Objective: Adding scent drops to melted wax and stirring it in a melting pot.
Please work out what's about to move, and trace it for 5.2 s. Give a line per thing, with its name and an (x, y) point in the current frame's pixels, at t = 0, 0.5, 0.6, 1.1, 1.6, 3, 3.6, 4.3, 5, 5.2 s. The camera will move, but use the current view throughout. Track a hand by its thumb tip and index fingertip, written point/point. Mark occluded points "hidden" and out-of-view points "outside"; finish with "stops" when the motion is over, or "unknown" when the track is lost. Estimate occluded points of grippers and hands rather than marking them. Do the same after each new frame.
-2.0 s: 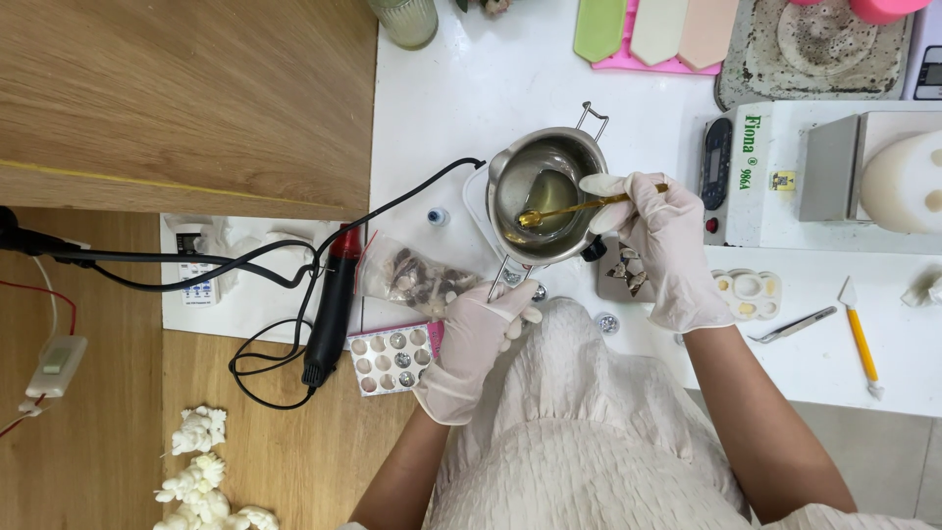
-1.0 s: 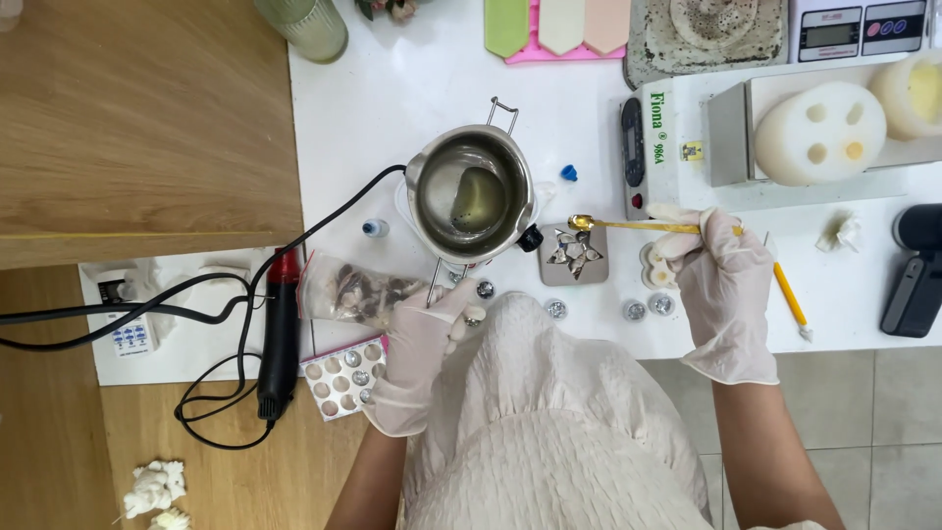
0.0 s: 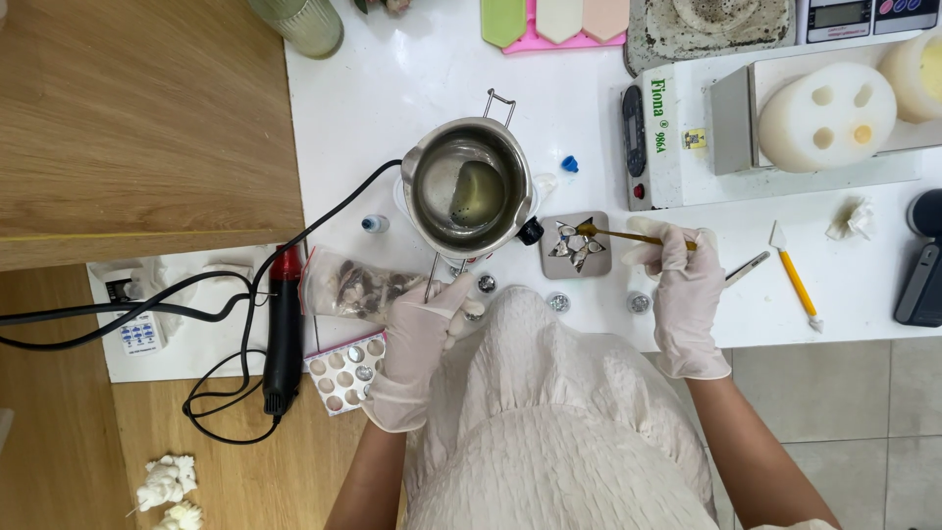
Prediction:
long gold spoon: (636, 237) (602, 259) (600, 265) (601, 275) (704, 241) (512, 191) (515, 199) (581, 204) (629, 230) (623, 227)
right hand: (671, 229)/(656, 235) (593, 275)/(582, 237) (588, 279)/(581, 247) (597, 285)/(587, 251) (748, 251)/(705, 236) (537, 161)/(523, 180) (557, 166)/(538, 180) (633, 174)/(594, 198) (677, 214)/(654, 224) (673, 211)/(659, 216)

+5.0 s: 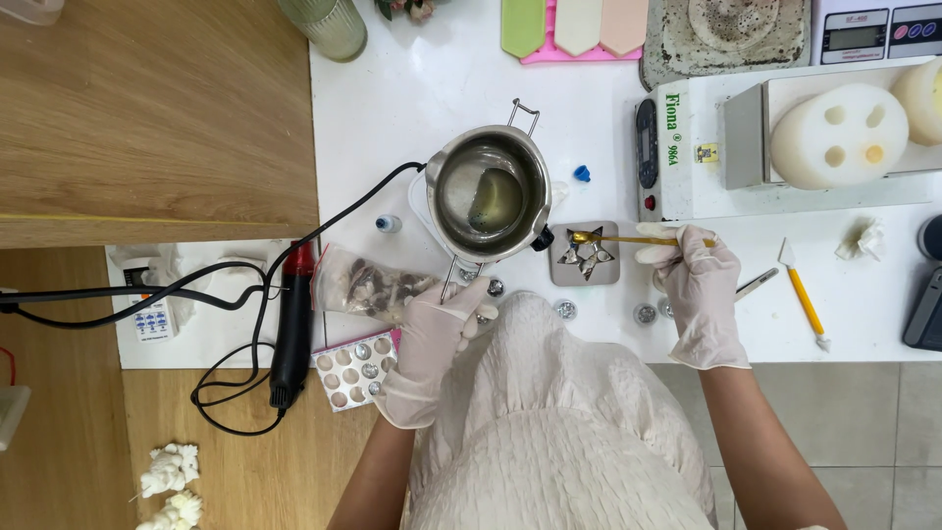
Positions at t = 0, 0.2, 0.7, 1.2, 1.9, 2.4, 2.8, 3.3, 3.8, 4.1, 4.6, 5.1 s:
stainless steel melting pot: (489, 193) (489, 195) (490, 193) (491, 191) (492, 193) (491, 194) (474, 190) stops
long gold spoon: (642, 240) (636, 237) (629, 234) (603, 247) (625, 243) (631, 259) (684, 247) (680, 281) (676, 268) (668, 260) (665, 271) (662, 271)
right hand: (691, 226)/(667, 236) (686, 224)/(672, 228) (665, 219)/(647, 232) (599, 250)/(610, 251) (627, 255)/(629, 250) (632, 261)/(632, 256) (752, 238)/(708, 239) (672, 232)/(658, 239) (586, 255)/(582, 243) (585, 254)/(576, 239) (577, 235)/(579, 234) (575, 240)/(578, 239)

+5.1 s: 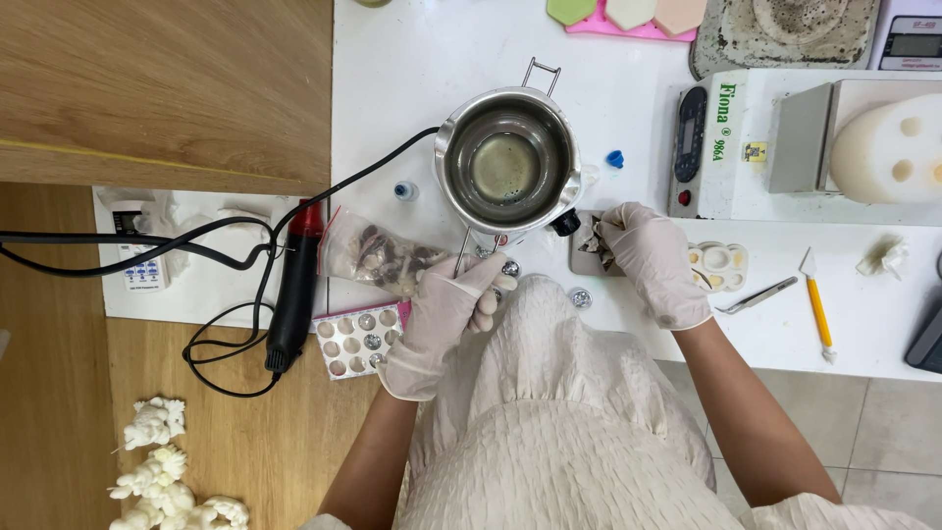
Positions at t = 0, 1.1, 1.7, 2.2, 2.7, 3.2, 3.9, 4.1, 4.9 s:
long gold spoon: (692, 269) (692, 250) (708, 269) (703, 275) (695, 253) (704, 222) (700, 255) (696, 261) (691, 258)
right hand: (604, 228)/(606, 227) (605, 227)/(612, 227) (629, 255)/(606, 220) (612, 245)/(610, 223) (603, 220)/(612, 229) (613, 220)/(601, 212) (604, 229)/(592, 210) (615, 234)/(590, 198) (611, 235)/(603, 225)

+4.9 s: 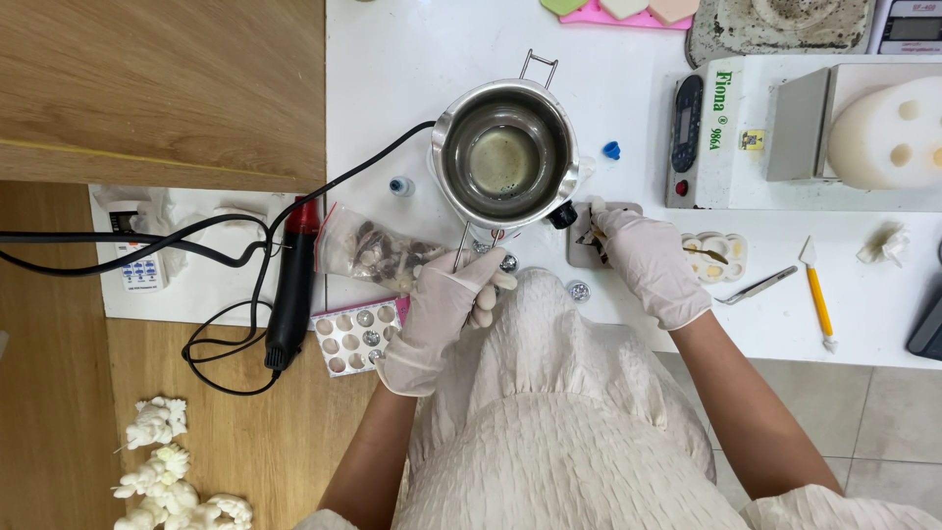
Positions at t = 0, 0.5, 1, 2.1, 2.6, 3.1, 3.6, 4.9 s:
long gold spoon: (690, 250) (691, 249) (689, 259) (707, 266) (698, 271) (705, 266) (714, 261) (799, 241)
right hand: (609, 228)/(601, 218) (608, 235)/(604, 219) (619, 236)/(615, 224) (605, 227)/(604, 224) (607, 231)/(601, 221) (615, 219)/(613, 222) (605, 227)/(606, 222) (844, 150)/(760, 167)

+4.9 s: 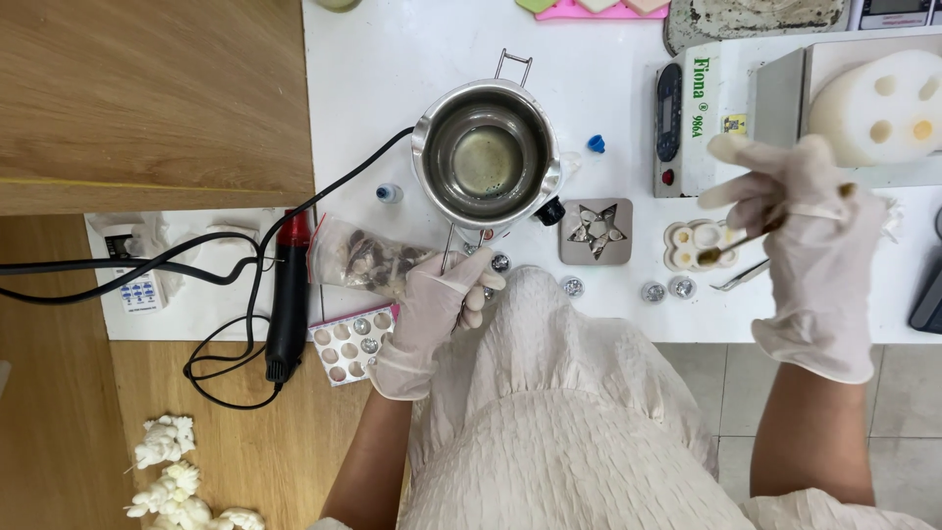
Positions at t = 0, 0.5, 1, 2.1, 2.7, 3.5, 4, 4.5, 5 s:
stainless steel melting pot: (486, 153) (485, 158) (529, 149) (552, 140) (497, 143) (473, 151) (482, 159) stops
long gold spoon: (773, 225) (768, 194) (643, 171) (620, 182) (561, 170) (531, 171) (534, 156) (508, 154) (507, 167)
left hand: (483, 252)/(488, 283) (489, 259)/(494, 286) (518, 270)/(519, 297) (538, 274)/(533, 298) (501, 256)/(507, 282) (481, 248)/(484, 276) (491, 256)/(492, 277) (491, 254)/(499, 265) (486, 257)/(495, 267)
right hand: (808, 132)/(731, 153) (863, 134)/(759, 177) (647, 161)/(640, 165) (647, 167)/(626, 175) (571, 154)/(550, 160) (536, 161)/(526, 166) (544, 144)/(531, 150) (513, 143)/(494, 150) (515, 151)/(503, 161)

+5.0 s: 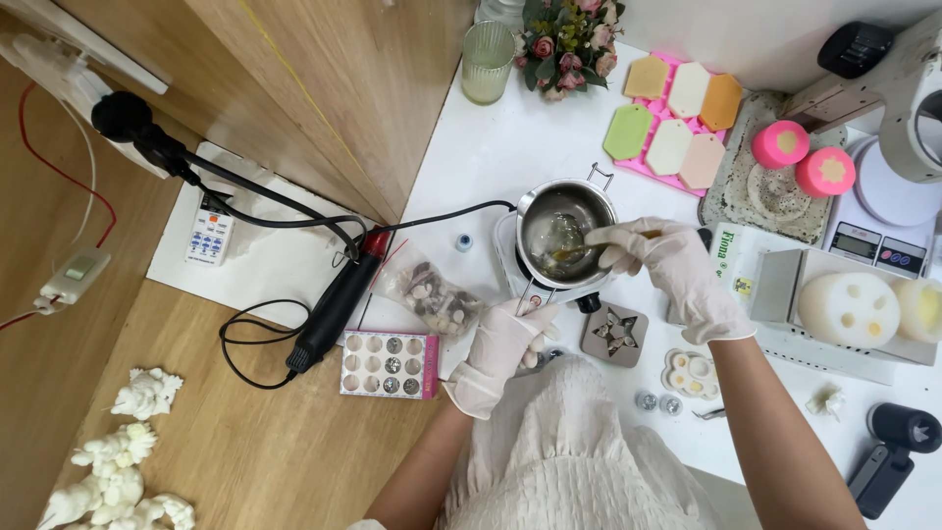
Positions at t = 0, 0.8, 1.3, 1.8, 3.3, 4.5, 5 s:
long gold spoon: (601, 244) (592, 236) (607, 223) (605, 225) (623, 225) (618, 238) (619, 222)
right hand: (613, 235)/(597, 240) (592, 227)/(581, 235) (611, 209)/(597, 215) (604, 217)/(590, 221) (627, 211)/(615, 220) (623, 231)/(607, 237) (621, 212)/(613, 219)

